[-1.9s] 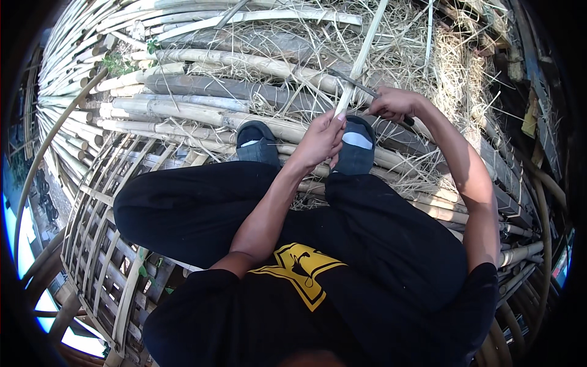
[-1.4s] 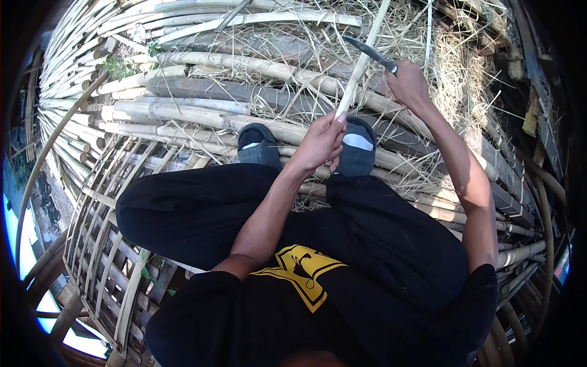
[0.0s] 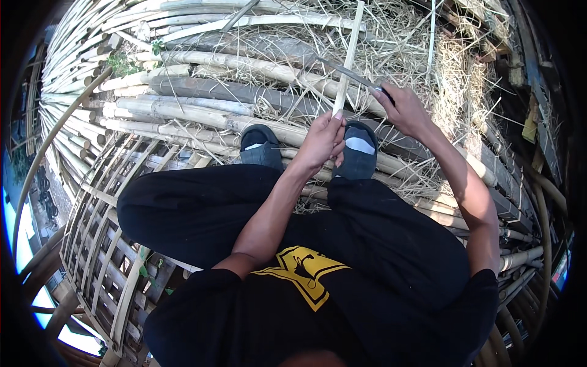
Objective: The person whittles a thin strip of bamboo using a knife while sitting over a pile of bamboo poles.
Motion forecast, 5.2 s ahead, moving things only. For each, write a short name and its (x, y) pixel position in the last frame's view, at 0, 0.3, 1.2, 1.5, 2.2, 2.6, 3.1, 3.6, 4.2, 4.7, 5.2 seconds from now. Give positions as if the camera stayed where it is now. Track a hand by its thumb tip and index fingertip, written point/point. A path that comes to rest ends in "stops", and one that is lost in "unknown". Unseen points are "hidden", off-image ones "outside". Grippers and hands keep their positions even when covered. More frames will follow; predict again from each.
thin pale bamboo strip: (344, 83) (342, 79) (341, 81) (344, 81) (339, 83) (341, 85) (332, 84) (336, 83) (337, 82) (330, 81) (344, 79)
black-handled knife: (361, 80) (373, 72) (343, 108) (363, 80) (335, 123) (339, 115) (339, 123) (362, 82) (345, 109) (335, 110) (352, 92)
left hand: (341, 112)/(345, 126) (339, 112)/(343, 126) (329, 108)/(337, 123) (331, 106)/(338, 123) (324, 104)/(335, 129) (326, 107)/(334, 133) (320, 104)/(331, 127) (324, 107)/(331, 133) (326, 107)/(333, 131) (324, 107)/(330, 130) (332, 110)/(336, 136)
right hand: (377, 90)/(384, 95) (380, 86)/(389, 97) (359, 108)/(367, 108) (374, 92)/(383, 102) (351, 133)/(361, 127) (352, 127)/(361, 123) (354, 131)/(360, 123) (370, 91)/(379, 95) (362, 109)/(373, 110) (354, 112)/(361, 118) (365, 102)/(376, 106)

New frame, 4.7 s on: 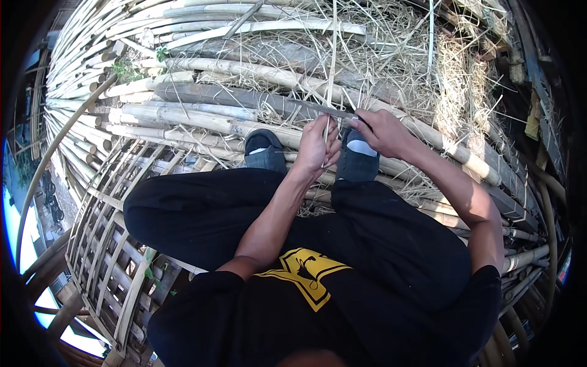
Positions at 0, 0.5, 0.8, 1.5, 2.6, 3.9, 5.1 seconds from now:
thin pale bamboo strip: (331, 84) (345, 82) (341, 86) (344, 82) (343, 82) (342, 83) (329, 91)
black-handled knife: (338, 113) (354, 94) (367, 90) (356, 93) (361, 99) (357, 104) (353, 93)
left hand: (326, 110)/(332, 133) (334, 113)/(338, 138) (331, 114)/(335, 138) (335, 114)/(337, 138) (334, 115)/(342, 136) (333, 119)/(336, 141) (326, 114)/(332, 125)
right hand: (356, 114)/(363, 121) (367, 104)/(378, 108) (372, 98)/(382, 102) (373, 101)/(380, 105) (381, 105)/(388, 107) (370, 110)/(376, 110) (365, 99)/(374, 106)

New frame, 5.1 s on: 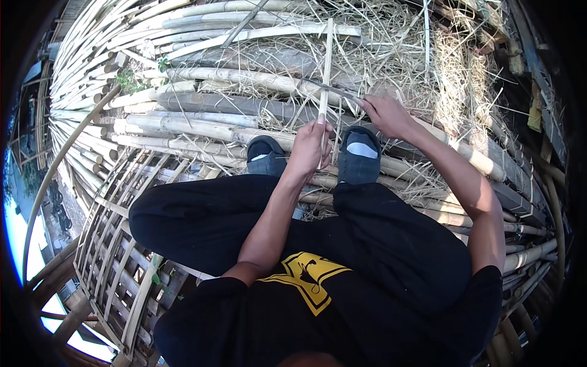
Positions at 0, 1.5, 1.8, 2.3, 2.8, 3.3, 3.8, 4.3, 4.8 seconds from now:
thin pale bamboo strip: (324, 96) (278, 103) (281, 97) (282, 92) (247, 115) (263, 107) (277, 105) (241, 128) (273, 105)
black-handled knife: (349, 96) (332, 116) (335, 112) (331, 108) (319, 117) (327, 115) (332, 111) (318, 127) (331, 113)
left hand: (322, 119)/(329, 130) (261, 108)/(259, 99) (262, 99)/(255, 89) (273, 105)/(254, 93) (223, 121)/(231, 112) (242, 109)/(238, 101) (250, 108)/(230, 95) (185, 168)/(194, 138) (246, 113)/(223, 102)
right hand: (361, 102)/(370, 108) (349, 133)/(359, 134) (349, 131)/(353, 125) (347, 125)/(357, 123) (347, 141)/(345, 123) (347, 136)/(347, 122) (352, 128)/(355, 120) (344, 147)/(341, 130) (349, 129)/(355, 126)

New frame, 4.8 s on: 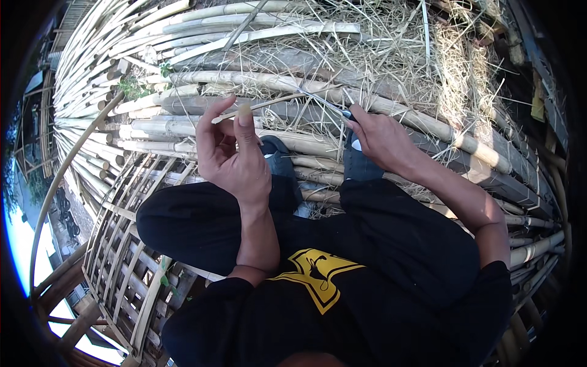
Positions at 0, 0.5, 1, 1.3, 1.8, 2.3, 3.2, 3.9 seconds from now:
thin pale bamboo strip: (275, 101) (271, 108) (319, 111) (326, 121) (308, 134) (303, 143) (325, 99) (329, 102)
black-handled knife: (335, 108) (333, 106) (350, 104) (353, 113) (340, 134) (339, 146) (349, 93) (351, 95)
left hand: (248, 109)/(225, 100) (212, 172)/(198, 133) (306, 114)/(295, 104) (328, 144)/(313, 119) (322, 147)/(307, 137) (305, 165)/(299, 150) (323, 131)/(320, 111) (324, 136)/(324, 113)
right hand: (353, 123)/(359, 120) (354, 126)/(360, 117) (367, 118)/(375, 115) (365, 122)/(373, 126) (351, 142)/(359, 150) (353, 146)/(355, 164) (361, 106)/(369, 115) (366, 102)/(372, 119)

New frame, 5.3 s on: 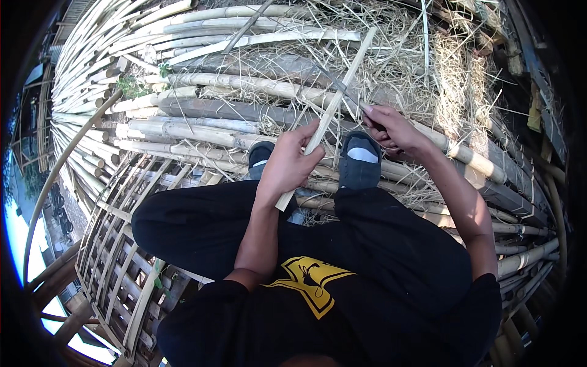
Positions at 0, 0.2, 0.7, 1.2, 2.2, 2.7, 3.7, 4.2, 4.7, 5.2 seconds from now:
thin pale bamboo strip: (327, 117) (327, 116) (327, 115) (343, 116) (340, 116) (337, 110) (348, 123) (304, 116) (318, 105) (330, 99)
black-handled knife: (353, 97) (354, 96) (355, 95) (356, 107) (358, 88) (354, 108) (385, 64) (474, 87) (432, 63) (344, 107)
left hand: (320, 149)/(321, 124) (320, 148)/(319, 124) (322, 147)/(323, 122) (342, 140)/(337, 130) (335, 128)/(343, 139) (333, 125)/(340, 134) (345, 136)/(347, 148) (308, 123)/(320, 129) (321, 124)/(332, 130) (327, 126)/(336, 137)
right hand: (367, 109)/(371, 120) (367, 106)/(375, 115) (365, 105)/(374, 120) (361, 121)/(375, 128) (374, 102)/(382, 103) (369, 114)/(379, 115) (396, 79)/(404, 80) (471, 94)/(475, 98) (425, 67)/(432, 79) (357, 116)/(365, 117)

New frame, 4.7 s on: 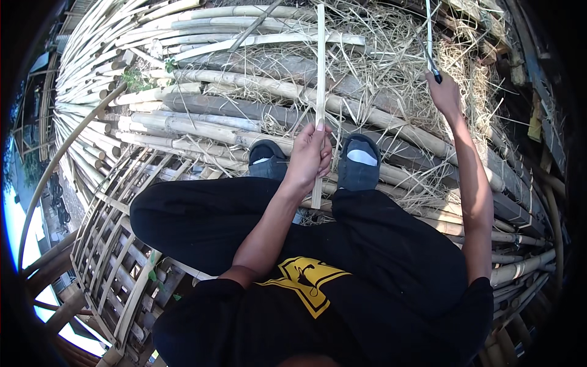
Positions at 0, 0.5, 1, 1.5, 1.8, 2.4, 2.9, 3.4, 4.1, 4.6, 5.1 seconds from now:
thin pale bamboo strip: (320, 106) (332, 100) (334, 107) (351, 111) (358, 115) (330, 115) (336, 126) (333, 121) (327, 120) (333, 128) (333, 123)
black-handled knife: (435, 70) (345, 109) (355, 102) (412, 71) (391, 73) (341, 121) (410, 57) (346, 120) (431, 71) (360, 104) (397, 70)
left hand: (322, 124)/(332, 131) (328, 127)/(336, 138) (330, 130)/(335, 143) (343, 136)/(346, 148) (348, 138)/(351, 149) (331, 127)/(335, 137) (337, 135)/(337, 146) (335, 132)/(334, 139) (331, 129)/(334, 139) (337, 132)/(339, 143) (335, 128)/(339, 143)
right hand: (427, 73)/(434, 85) (358, 118)/(366, 120) (374, 95)/(382, 100) (407, 69)/(401, 85) (372, 79)/(377, 92) (351, 128)/(363, 131) (412, 71)/(419, 84) (360, 127)/(371, 132) (430, 76)/(436, 92) (370, 108)/(380, 110) (405, 81)/(412, 96)

